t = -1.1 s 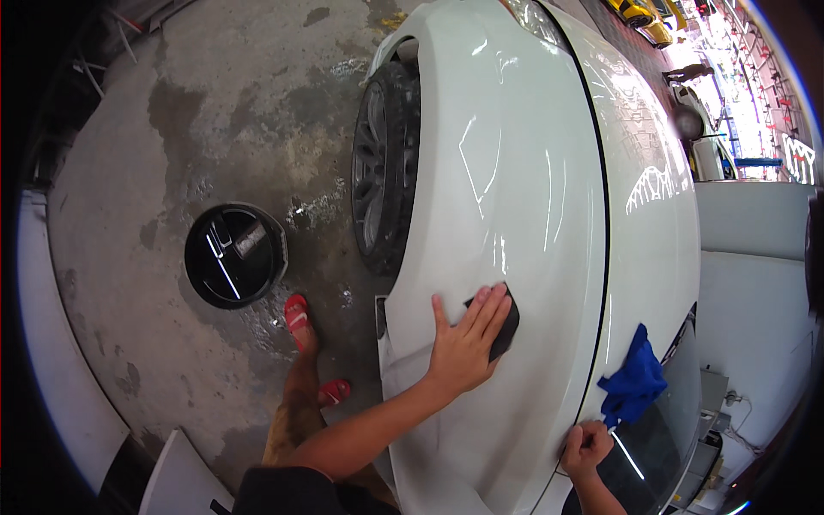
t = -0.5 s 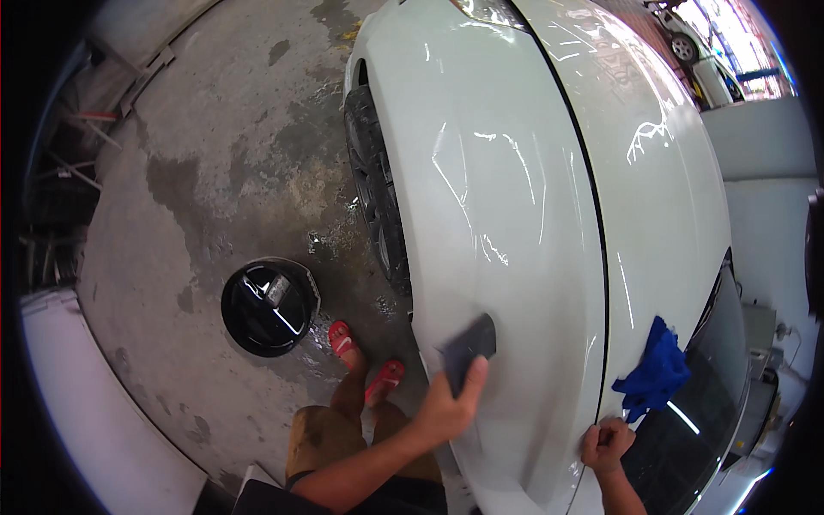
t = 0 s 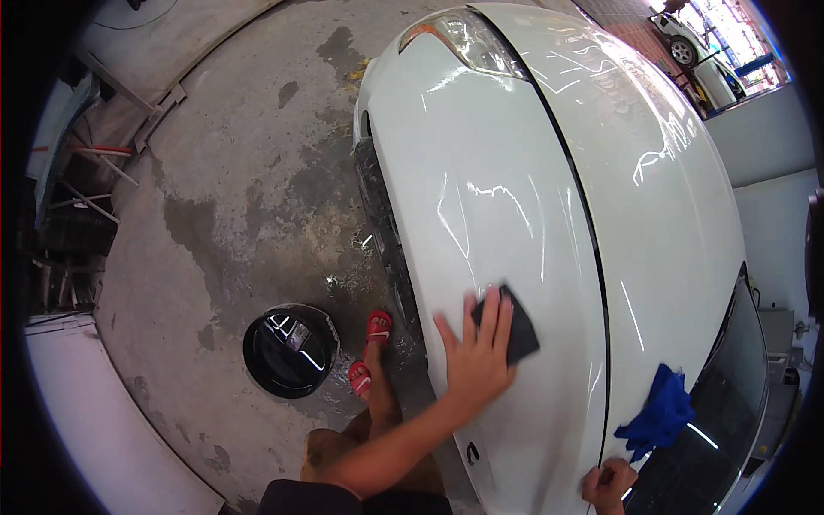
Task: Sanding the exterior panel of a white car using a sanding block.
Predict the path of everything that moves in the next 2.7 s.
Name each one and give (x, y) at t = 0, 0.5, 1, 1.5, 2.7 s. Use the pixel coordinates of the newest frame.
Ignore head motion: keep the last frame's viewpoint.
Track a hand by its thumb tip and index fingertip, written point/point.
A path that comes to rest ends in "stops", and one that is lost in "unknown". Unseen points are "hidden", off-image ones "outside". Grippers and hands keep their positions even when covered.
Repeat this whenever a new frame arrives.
dark sandpaper piece: (507, 326) (486, 229) (433, 117) (404, 72) hidden
left hand: (509, 340)/(499, 289) (495, 240)/(472, 188) (451, 136)/(427, 102) (432, 103)/(408, 83) (270, 377)/(278, 378)
right hand: (598, 466)/(608, 464) (596, 469)/(601, 471) (585, 480)/(591, 481) (576, 492)/(579, 498) (315, 363)/(318, 356)

